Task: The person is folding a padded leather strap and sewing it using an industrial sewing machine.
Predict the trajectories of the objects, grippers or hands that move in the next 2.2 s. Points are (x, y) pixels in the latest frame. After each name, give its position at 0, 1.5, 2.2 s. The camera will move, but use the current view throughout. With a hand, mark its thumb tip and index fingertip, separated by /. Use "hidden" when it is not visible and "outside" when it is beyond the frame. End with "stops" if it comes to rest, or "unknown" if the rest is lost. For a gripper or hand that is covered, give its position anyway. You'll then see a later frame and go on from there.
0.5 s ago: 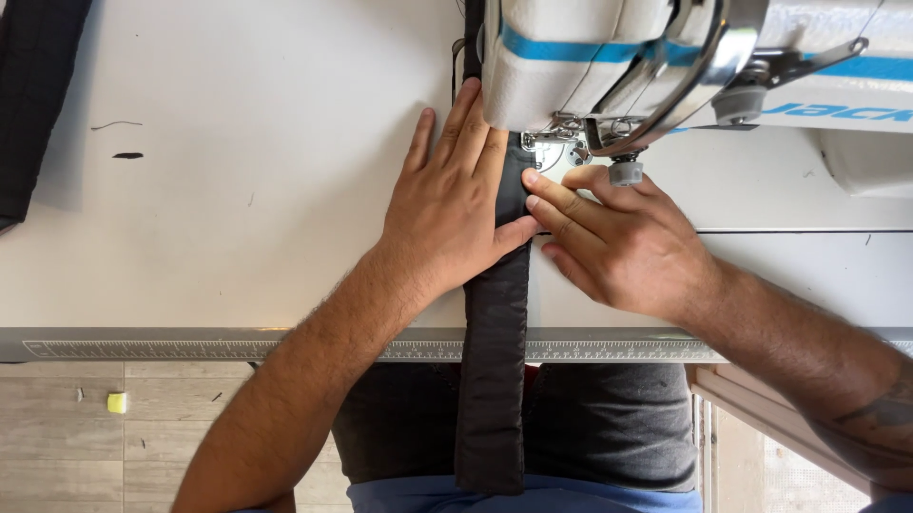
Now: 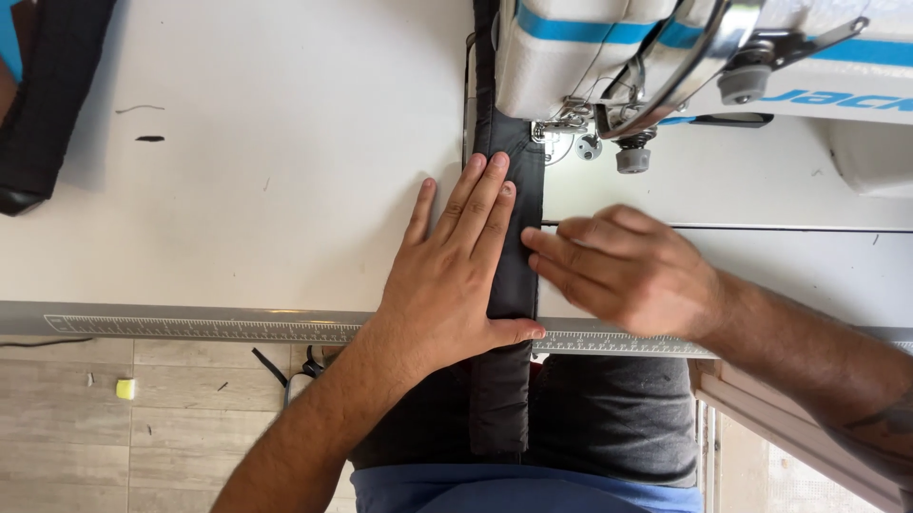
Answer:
black padded leather strap: (514, 254) (516, 213) (526, 195)
left hand: (545, 335)/(509, 187) (542, 270)/(515, 117) (531, 290)/(510, 186)
right hand: (542, 269)/(530, 256) (545, 237)/(539, 198) (533, 356)/(535, 335)

